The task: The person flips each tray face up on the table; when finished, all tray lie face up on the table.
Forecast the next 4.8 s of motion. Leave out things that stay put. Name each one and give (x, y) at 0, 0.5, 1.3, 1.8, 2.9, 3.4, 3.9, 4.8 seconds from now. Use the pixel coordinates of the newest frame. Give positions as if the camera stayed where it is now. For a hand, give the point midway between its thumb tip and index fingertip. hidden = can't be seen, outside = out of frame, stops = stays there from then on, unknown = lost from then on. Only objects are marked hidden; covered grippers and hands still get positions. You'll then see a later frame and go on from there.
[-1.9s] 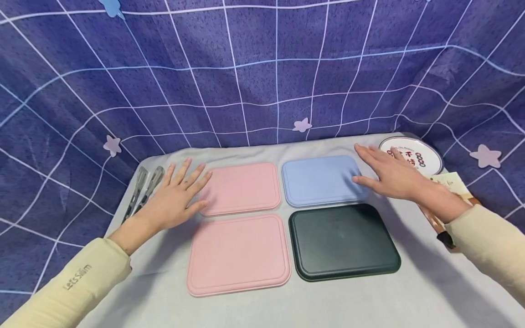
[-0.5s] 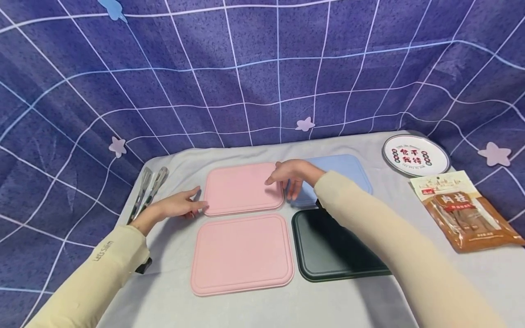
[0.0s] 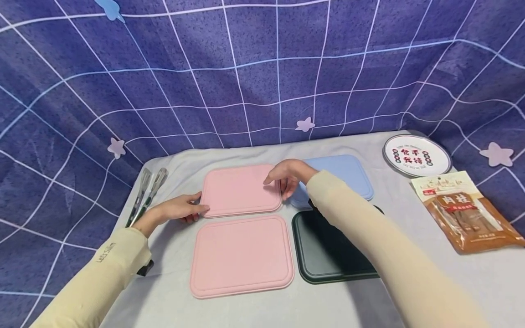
pink plastic tray: (242, 190) (241, 190) (240, 188) (238, 185) (237, 172) (237, 172) (242, 173) (244, 175)
left hand: (199, 199) (199, 198) (197, 194) (195, 186) (198, 161) (200, 160) (204, 157) (209, 156)
right hand: (266, 188) (266, 187) (271, 190) (269, 183) (266, 185) (262, 166) (217, 141) (212, 140)

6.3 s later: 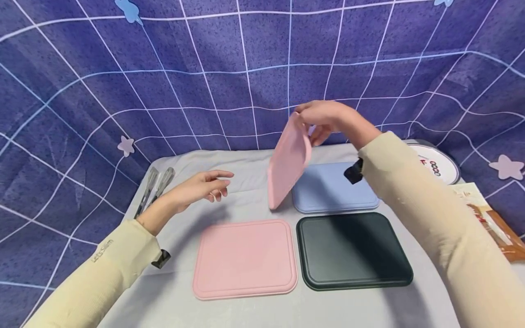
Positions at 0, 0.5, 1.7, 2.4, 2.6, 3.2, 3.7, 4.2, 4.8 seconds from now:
pink plastic tray: (289, 161) (287, 168) (253, 173) (249, 183) (248, 188) (245, 191) stops
left hand: (226, 179) (226, 186) (202, 182) (202, 190) (202, 194) stops
right hand: (290, 117) (305, 135) (290, 156) (284, 170) (282, 173) (279, 180) stops

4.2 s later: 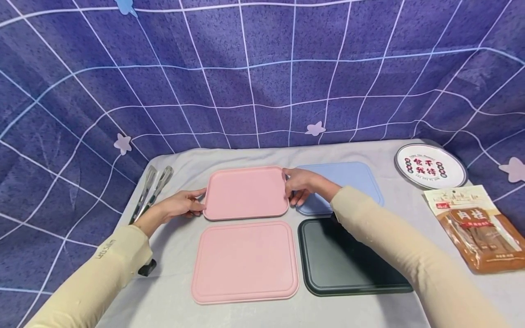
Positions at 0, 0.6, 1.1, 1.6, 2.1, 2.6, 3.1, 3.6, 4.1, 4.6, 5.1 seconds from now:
left hand: (201, 198) (202, 198) (202, 198) (202, 197) (224, 172) (275, 177) (288, 189) (290, 196) stops
right hand: (279, 181) (280, 181) (279, 181) (279, 182) (296, 169) (338, 168) (366, 174) (366, 176) (366, 176) (367, 178) (369, 180)

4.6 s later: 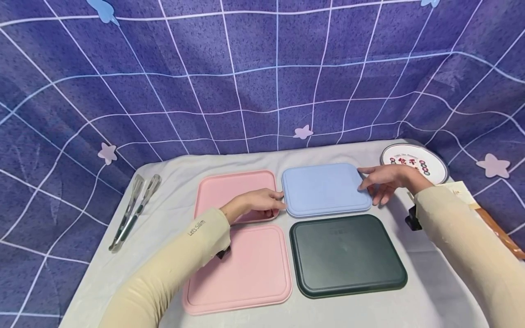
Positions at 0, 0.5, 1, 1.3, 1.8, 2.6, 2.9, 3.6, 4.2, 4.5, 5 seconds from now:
light blue plastic tray: (326, 189) (325, 187) (325, 186) (325, 184) (326, 183) (327, 179) stops
left hand: (280, 200) (280, 197) (283, 193) (284, 190) (286, 185) (290, 178) (291, 176) (293, 174) (297, 170) stops
right hand: (354, 179) (356, 180) (357, 180) (357, 180) (357, 180) (357, 180) (357, 180) (355, 182) (318, 146) (299, 140) (290, 140)

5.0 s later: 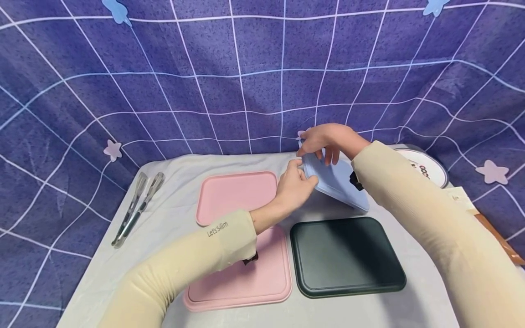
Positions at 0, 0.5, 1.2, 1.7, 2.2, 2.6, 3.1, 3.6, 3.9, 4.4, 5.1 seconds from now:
light blue plastic tray: (334, 179) (334, 181) (347, 173) (360, 154) (350, 154) (335, 162) (327, 172) (326, 182) (324, 186) stops
left hand: (302, 169) (304, 169) (313, 186) (295, 191) (288, 176) (281, 174) (277, 173) (278, 185) (277, 189) stops
right hand: (293, 142) (298, 147) (314, 132) (363, 107) (376, 118) (364, 136) (363, 165) (359, 173) (355, 177) stops

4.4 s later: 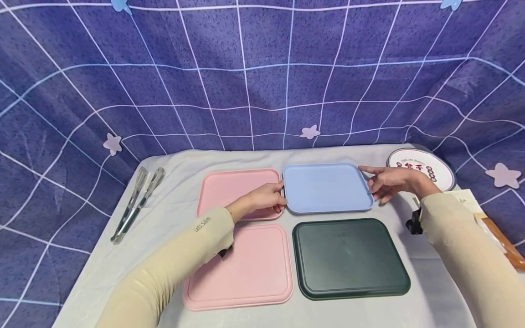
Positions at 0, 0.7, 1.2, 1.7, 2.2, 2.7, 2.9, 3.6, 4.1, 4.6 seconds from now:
left hand: (280, 191) (281, 192) (281, 192) (281, 192) (281, 192) (281, 193) (280, 192) (206, 222) (184, 248) (183, 262)
right hand: (359, 179) (359, 180) (359, 180) (359, 180) (360, 180) (360, 180) (360, 180) (345, 185) (285, 235) (274, 246)

